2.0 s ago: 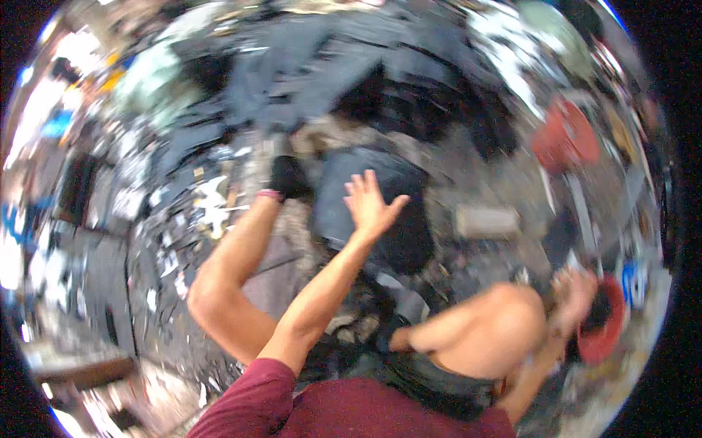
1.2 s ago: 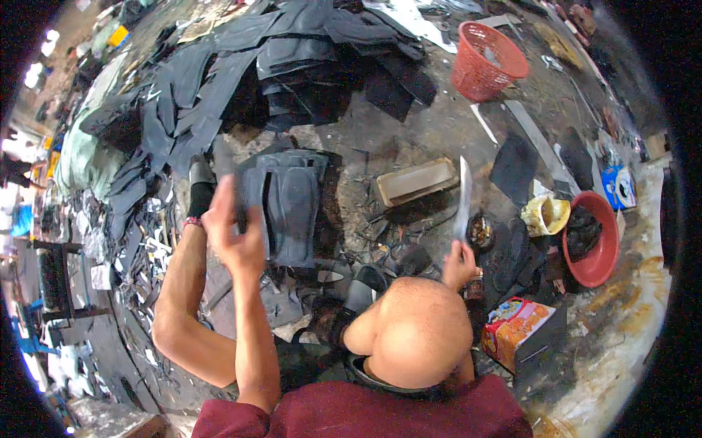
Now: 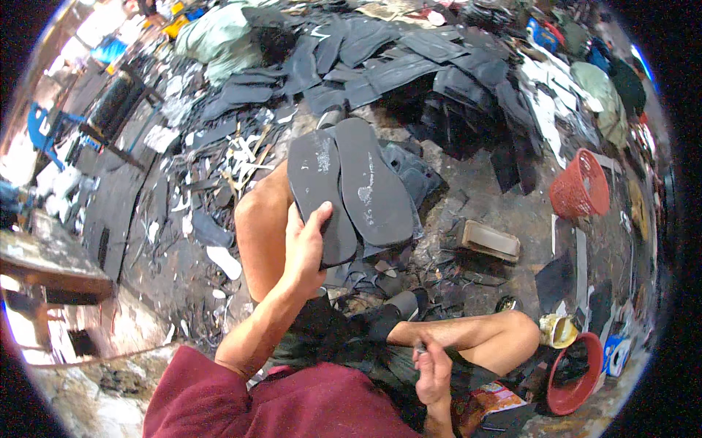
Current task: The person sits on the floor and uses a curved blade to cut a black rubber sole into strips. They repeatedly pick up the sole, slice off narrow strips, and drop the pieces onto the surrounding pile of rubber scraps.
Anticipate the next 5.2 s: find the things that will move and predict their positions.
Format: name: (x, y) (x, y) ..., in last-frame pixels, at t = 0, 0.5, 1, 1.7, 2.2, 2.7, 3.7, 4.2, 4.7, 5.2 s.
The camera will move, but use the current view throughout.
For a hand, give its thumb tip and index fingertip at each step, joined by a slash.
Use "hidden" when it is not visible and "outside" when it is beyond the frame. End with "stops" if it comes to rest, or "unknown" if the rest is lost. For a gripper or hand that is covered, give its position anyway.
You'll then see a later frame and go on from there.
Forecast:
long curved knife: (420, 345) (376, 296) (342, 243) (353, 203) (365, 163) (348, 299) (280, 263) (386, 205) (347, 243) (294, 167)
black rubber sole: (318, 195) (318, 217) (313, 218) (317, 230) (319, 274) (296, 305) (305, 315) (350, 202) (327, 238) (330, 273)
black rubber sole: (371, 184) (375, 203) (369, 210) (371, 230) (409, 226) stops
left hand: (328, 205)/(318, 192) (328, 226)/(327, 217) (322, 235)/(318, 224) (322, 253)/(318, 240) (298, 255)/(299, 231) (293, 272)/(307, 267) (317, 288)/(324, 277) (355, 213)/(356, 194) (339, 270)/(322, 234) (326, 292)/(318, 252)
right hand: (422, 355)/(422, 333) (400, 346)/(404, 327) (374, 294)/(370, 278) (354, 244)/(360, 221) (326, 275)/(359, 225) (400, 328)/(395, 308) (351, 271)/(337, 249) (408, 299)/(421, 268) (390, 306)/(392, 280) (346, 234)/(343, 212)

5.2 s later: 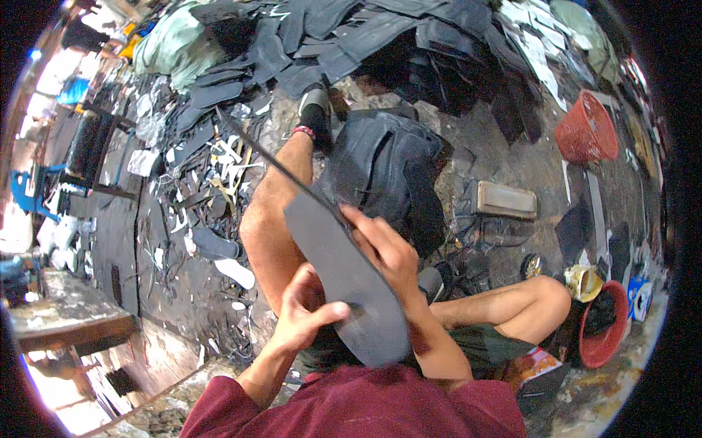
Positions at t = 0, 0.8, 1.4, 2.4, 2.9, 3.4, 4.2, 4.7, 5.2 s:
long curved knife: (283, 170) (312, 272) (429, 255) (305, 257) (472, 192) (451, 231) (400, 311) (336, 219) (353, 288)
black rubber sole: (349, 283) (327, 304) (325, 204) (307, 250) (180, 296) (212, 301) (228, 294) stops
black rubber sole: (424, 206) (424, 206) (424, 206) (424, 206) (424, 206) (392, 233) (340, 275) (347, 277) (319, 329)
left hand: (348, 307)/(331, 260) (338, 291)/(339, 283) (356, 209)/(358, 195) (340, 297)/(341, 272) (216, 291)/(195, 298) (238, 284)/(223, 296) (325, 265)/(326, 249) (344, 266)/(338, 247) (283, 257)/(299, 255)
right hand: (358, 235)/(350, 211) (412, 285)/(388, 249) (450, 312)/(454, 287) (394, 304)/(381, 281) (457, 204)/(462, 197) (417, 225)/(438, 215) (455, 348)/(448, 335) (383, 277)/(381, 251) (392, 313)/(387, 295)

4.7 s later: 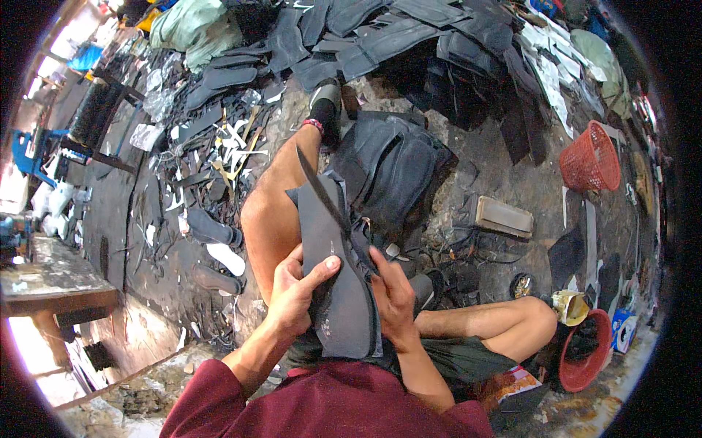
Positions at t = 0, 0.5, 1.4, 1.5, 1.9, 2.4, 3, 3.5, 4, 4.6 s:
long curved knife: (335, 214) (344, 285) (252, 257) (264, 250) (393, 135) (377, 288) (352, 241) (350, 249) (276, 166) (322, 281)
black rubber sole: (338, 274) (310, 323) (308, 343) (313, 339) (337, 179) (306, 207) (314, 235) (307, 230) (310, 268) (320, 343)
left hand: (339, 260)/(334, 242) (279, 245)/(295, 245) (317, 282)/(320, 272) (315, 293)/(328, 274) (358, 196)/(352, 180) (319, 244)/(340, 237) (332, 263)/(341, 256) (318, 244)/(330, 246) (314, 283)/(302, 247) (310, 285)/(315, 278)
right hand: (375, 277)/(376, 251) (380, 314)/(378, 295) (333, 259)/(313, 241) (347, 250)/(327, 240) (429, 267)/(440, 229) (422, 329)/(426, 306) (389, 283)/(385, 251) (384, 301)/(385, 277) (351, 231)/(341, 202) (406, 300)/(388, 280)

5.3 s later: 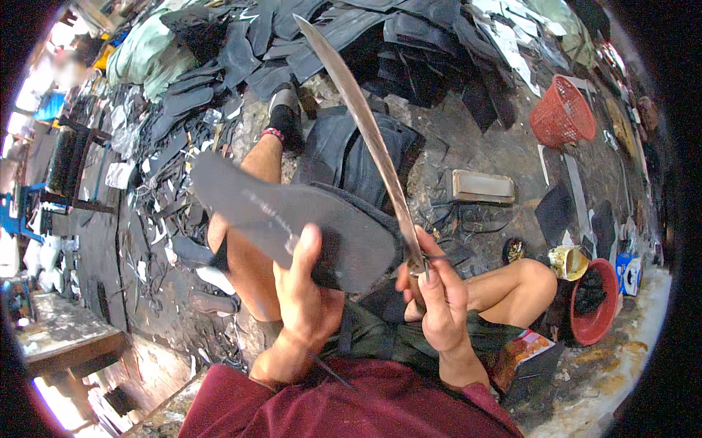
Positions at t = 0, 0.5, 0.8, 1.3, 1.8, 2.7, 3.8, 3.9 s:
long curved knife: (378, 153) (380, 272) (316, 238) (440, 181) (554, 169) (429, 162) (398, 302) (395, 302)
black rubber sole: (298, 224) (293, 228) (287, 244) (373, 272) (444, 180) (205, 302) stops
left hand: (303, 237)/(305, 214) (311, 235)/(322, 225) (320, 264)/(317, 247) (383, 261)/(384, 222) (384, 297)/(379, 269) (225, 295)/(205, 313) (294, 221)/(300, 216) (292, 223)/(297, 218)
right hand: (425, 278)/(422, 226) (431, 320)/(436, 287) (385, 281)/(389, 236) (398, 264)/(409, 226) (478, 189)/(488, 170) (408, 193)/(414, 192) (435, 344)/(433, 322) (434, 344)/(431, 323)

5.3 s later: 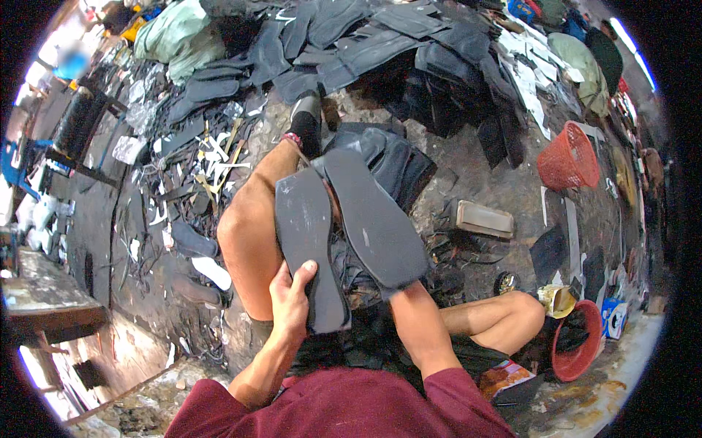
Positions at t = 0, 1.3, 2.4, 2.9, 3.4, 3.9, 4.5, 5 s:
long curved knife: (315, 166) (278, 280) (352, 256) (280, 143) (343, 313) (323, 309) (436, 218) (449, 210)
black rubber sole: (310, 250) (306, 313) (317, 243) (322, 261) (312, 336) (356, 355) (378, 342) (360, 227)
black rubber sole: (375, 219) (373, 201) stops
left hand: (314, 266)/(308, 253) (323, 306)/(326, 293) (326, 255)/(315, 242) (338, 309)/(325, 273) (302, 278)/(316, 271) (376, 332)/(369, 322) (365, 320)/(396, 321) (359, 218)/(361, 199)
right hand: (346, 219)/(345, 202) (351, 277)/(335, 256) (400, 316)/(397, 293) (337, 224)/(331, 199) (389, 342)/(387, 322) (409, 318)/(392, 285) (407, 308)/(427, 264) (438, 303)/(444, 273)

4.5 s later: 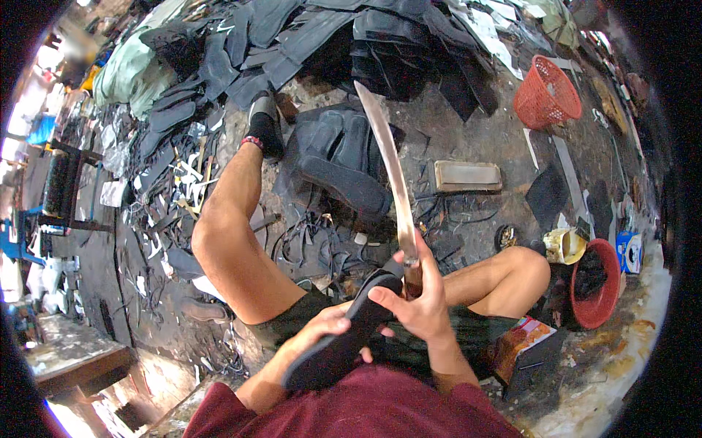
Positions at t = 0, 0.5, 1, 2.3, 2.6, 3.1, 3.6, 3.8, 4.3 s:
long curved knife: (395, 186) (407, 174) (379, 264) (427, 139) (420, 170) (423, 176) (429, 186) (430, 283) (347, 285)
black rubber sole: (342, 334) (283, 219) (272, 222) (198, 234) (197, 311) (184, 257) stops
black rubber sole: (346, 185) (346, 185) (346, 185) (346, 185) (346, 185) (360, 179) (298, 213) (300, 234) (285, 270)
left hand: (340, 309)/(382, 302) (296, 208)/(304, 187) (285, 212)/(298, 195) (234, 301)/(218, 279) (221, 321)/(211, 321) (225, 253)/(221, 252) (318, 221)/(290, 202) (291, 239)/(290, 221) (272, 271)/(276, 253)
right hand: (381, 290)/(399, 237) (417, 278)/(419, 244) (411, 316)/(410, 292) (404, 171)/(396, 163) (406, 186)/(406, 182) (376, 204)/(397, 184) (375, 262)/(386, 261) (412, 288)/(416, 271) (395, 310)/(385, 292)

